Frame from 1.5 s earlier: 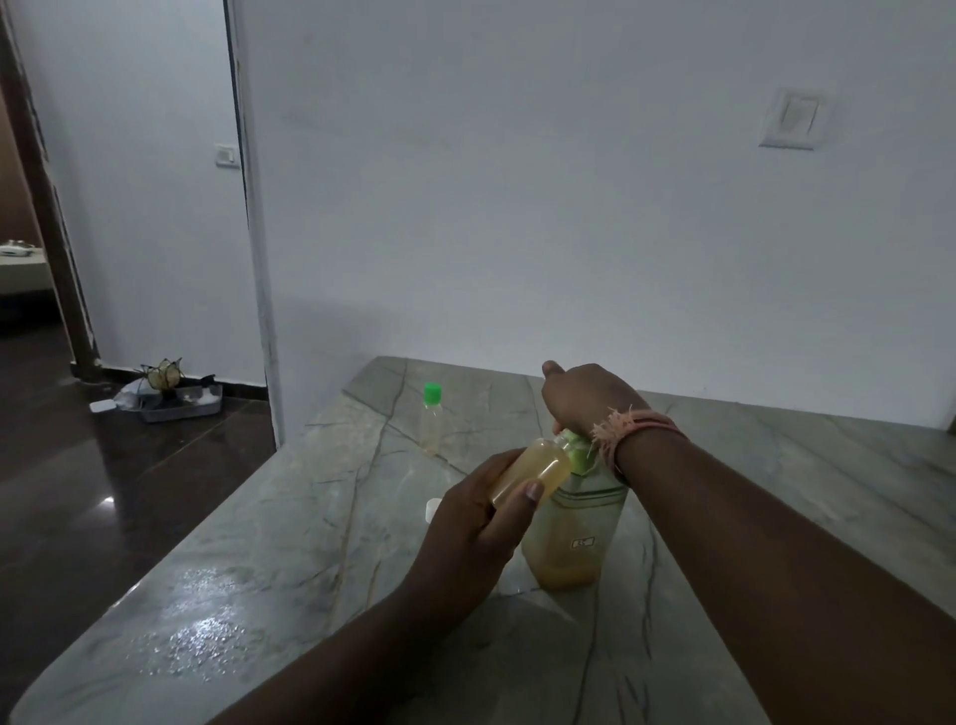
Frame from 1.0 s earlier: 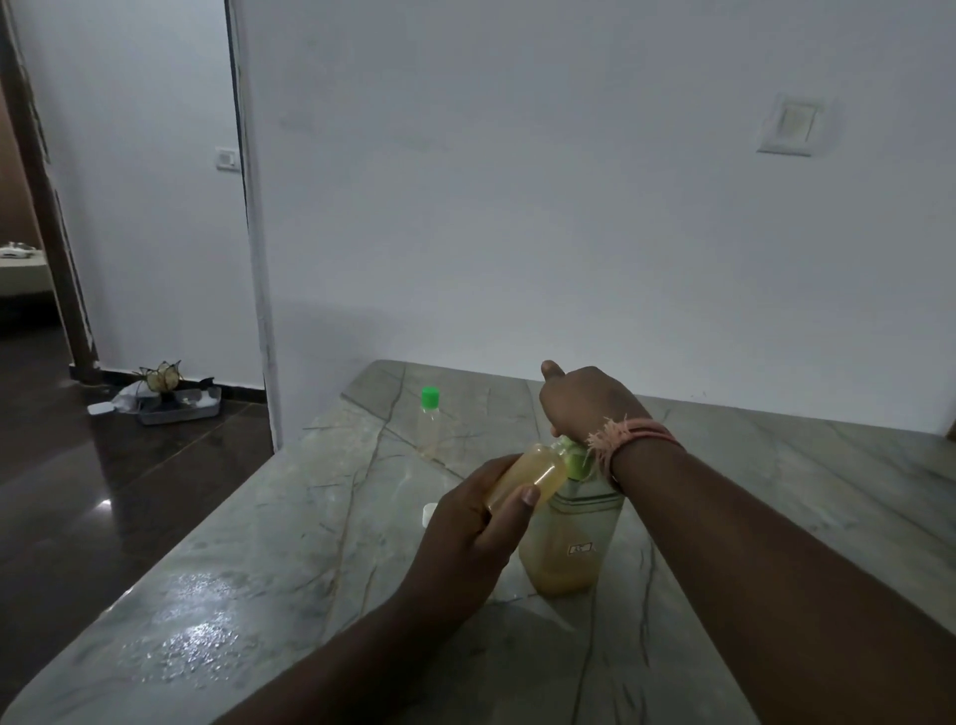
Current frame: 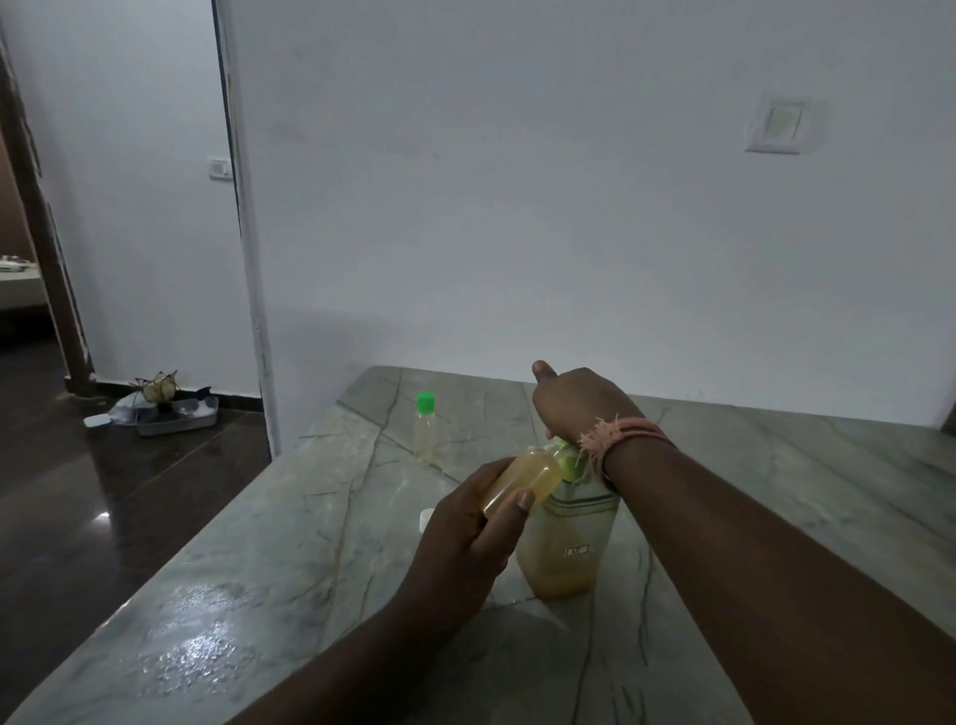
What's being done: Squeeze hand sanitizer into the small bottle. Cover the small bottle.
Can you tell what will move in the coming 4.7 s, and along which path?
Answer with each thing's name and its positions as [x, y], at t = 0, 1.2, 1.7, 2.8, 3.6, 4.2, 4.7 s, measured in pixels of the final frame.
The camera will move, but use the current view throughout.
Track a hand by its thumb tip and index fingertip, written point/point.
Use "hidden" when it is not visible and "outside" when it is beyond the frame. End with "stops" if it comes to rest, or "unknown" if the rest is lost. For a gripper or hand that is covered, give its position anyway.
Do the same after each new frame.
small clear bottle with white cap: [521, 481] [501, 479] [418, 443] [441, 468] [460, 480] [456, 479] [468, 479]
white bottle cap: [426, 519] hidden hidden [478, 446] [486, 447] [466, 444] [470, 449]
left hand: [528, 493]/[537, 470] [501, 484]/[509, 456] [424, 449]/[423, 427] [442, 467]/[437, 442] [462, 480]/[456, 455] [457, 481]/[451, 447] [466, 474]/[463, 447]
right hand: [540, 365]/[547, 410] [555, 303]/[550, 360] [453, 420]/[453, 415] [479, 442]/[478, 417] [489, 442]/[490, 422] [486, 439]/[465, 409] [452, 424]/[502, 446]

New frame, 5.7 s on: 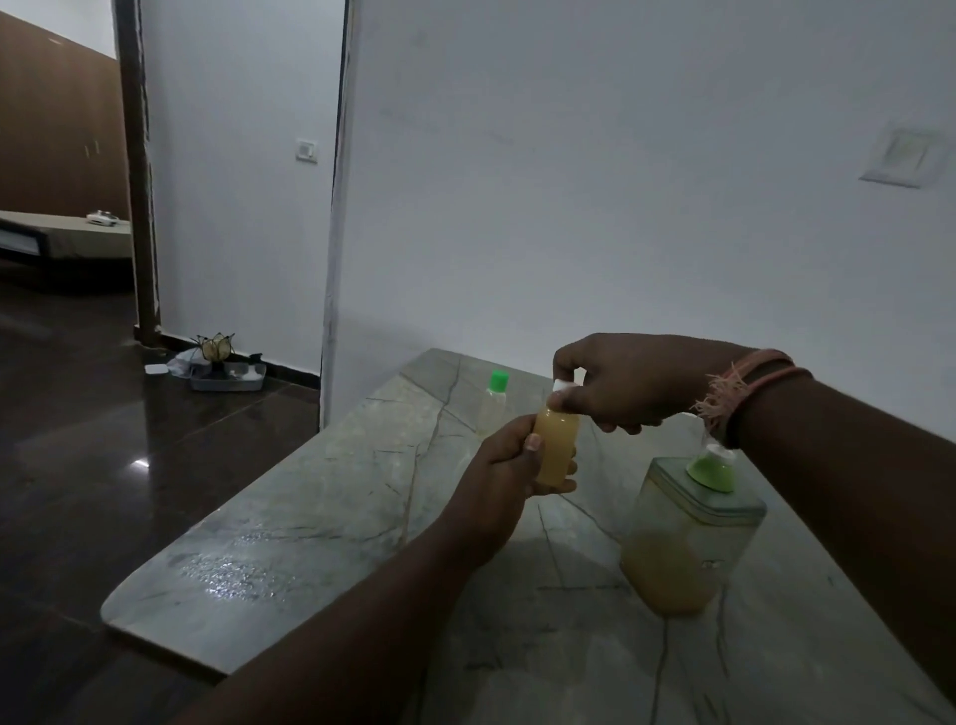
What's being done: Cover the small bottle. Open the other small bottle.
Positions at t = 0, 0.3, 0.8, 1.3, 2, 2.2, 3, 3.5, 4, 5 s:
small clear bottle with white cap: [556, 445] [511, 441] [518, 434] [517, 432] [535, 425] [537, 431] [560, 416] stops
small clear bottle with green cap: [493, 414] [493, 414] [493, 414] [493, 414] [493, 414] [493, 414] [489, 412] [503, 436] [507, 447] [510, 453]
green bottle cap: [497, 381] [497, 381] [497, 381] [497, 381] [497, 381] [497, 381] [495, 390] [513, 401] [536, 413] [527, 420]
left hand: [543, 432]/[556, 422] [503, 401]/[551, 447] [491, 391]/[530, 437] [486, 402]/[512, 428] [458, 415]/[486, 403] [462, 416]/[493, 405] [444, 415]/[458, 401] [473, 395]/[516, 426] [491, 402]/[523, 458] [498, 404]/[525, 459]
right hand: [545, 395]/[566, 399] [500, 378]/[564, 400] [522, 360]/[546, 417] [520, 360]/[545, 417] [532, 406]/[558, 400] [540, 412]/[559, 409] [479, 389]/[494, 378] [496, 392]/[504, 403] [528, 410]/[522, 403] [542, 419]/[537, 405]

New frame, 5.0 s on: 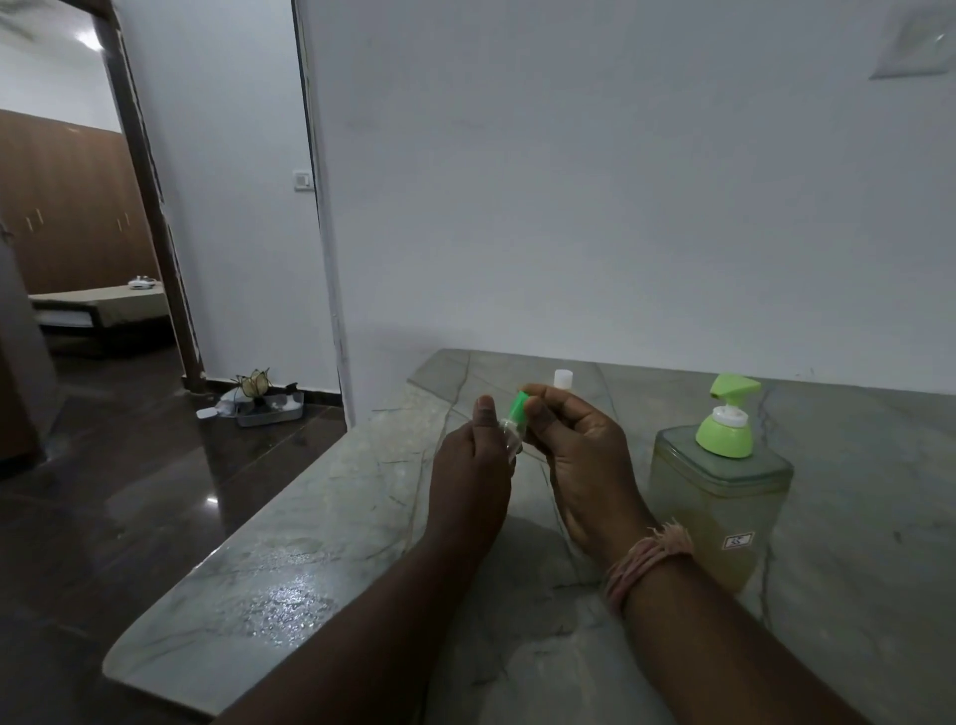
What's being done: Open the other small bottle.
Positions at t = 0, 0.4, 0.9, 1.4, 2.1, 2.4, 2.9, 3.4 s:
small clear bottle with green cap: [506, 445] [507, 445] [508, 446] [510, 447] [500, 446] [502, 445] [480, 433] [482, 433]
green bottle cap: [520, 408] [518, 408] [525, 407] [526, 410] [521, 402] [523, 404] [535, 444] [534, 472]
left hand: [483, 397]/[522, 450] [484, 399]/[521, 453] [482, 399]/[516, 450] [484, 400]/[518, 456] [475, 410]/[510, 451] [478, 411]/[509, 452] [446, 399]/[496, 435] [449, 401]/[499, 440]
right hand: [532, 405]/[526, 391] [530, 406]/[528, 397] [524, 408]/[523, 395] [534, 410]/[517, 396] [508, 407]/[510, 391] [529, 410]/[522, 382] [528, 449]/[533, 423] [540, 465]/[537, 442]

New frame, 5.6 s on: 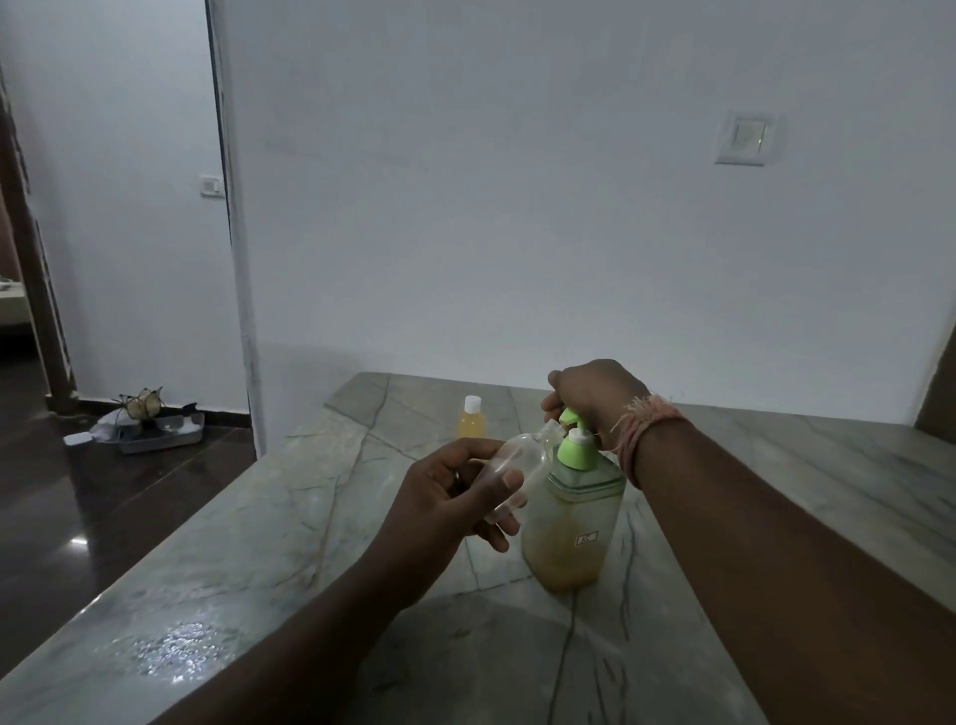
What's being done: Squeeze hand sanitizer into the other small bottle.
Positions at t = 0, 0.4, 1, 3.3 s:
left hand: [516, 477]/[518, 458] [521, 482]/[520, 460] [521, 480]/[527, 467] [499, 440]/[527, 505]

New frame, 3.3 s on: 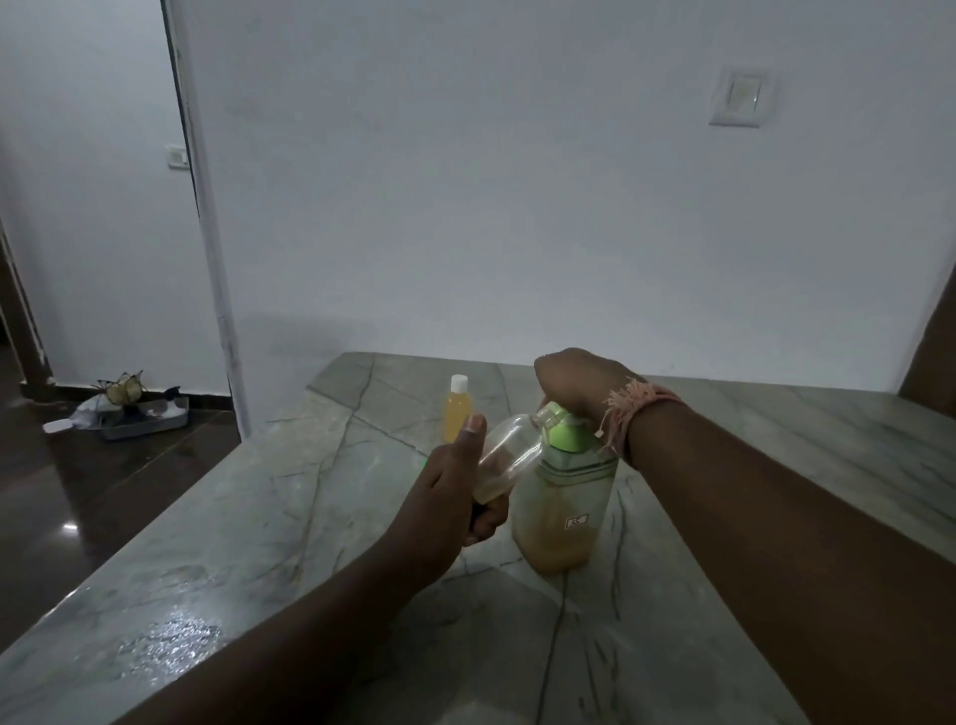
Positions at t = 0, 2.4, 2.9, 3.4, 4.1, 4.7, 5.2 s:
left hand: [484, 423]/[514, 489] [507, 439]/[521, 493] stops

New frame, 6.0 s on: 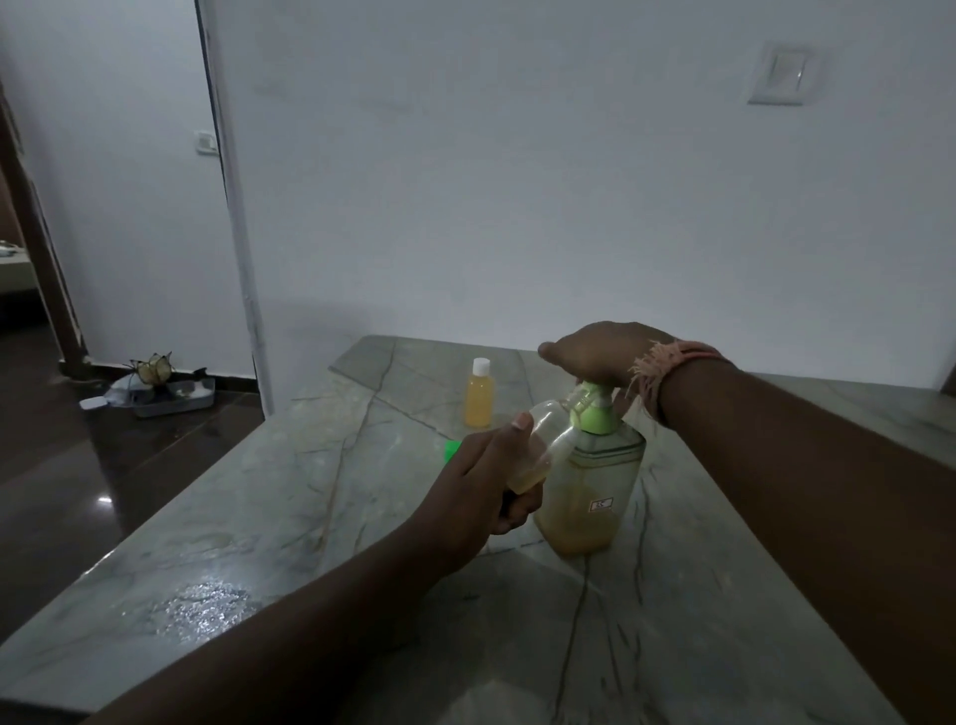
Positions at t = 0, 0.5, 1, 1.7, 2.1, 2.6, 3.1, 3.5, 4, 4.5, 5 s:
right hand: [550, 341]/[565, 369] [561, 343]/[562, 368] [555, 329]/[566, 369] [562, 341]/[565, 377] [573, 357]/[564, 379] [573, 337]/[571, 363] [562, 320]/[581, 347] [565, 324]/[586, 342] [563, 323]/[583, 347] [556, 321]/[581, 339] [556, 320]/[586, 351]

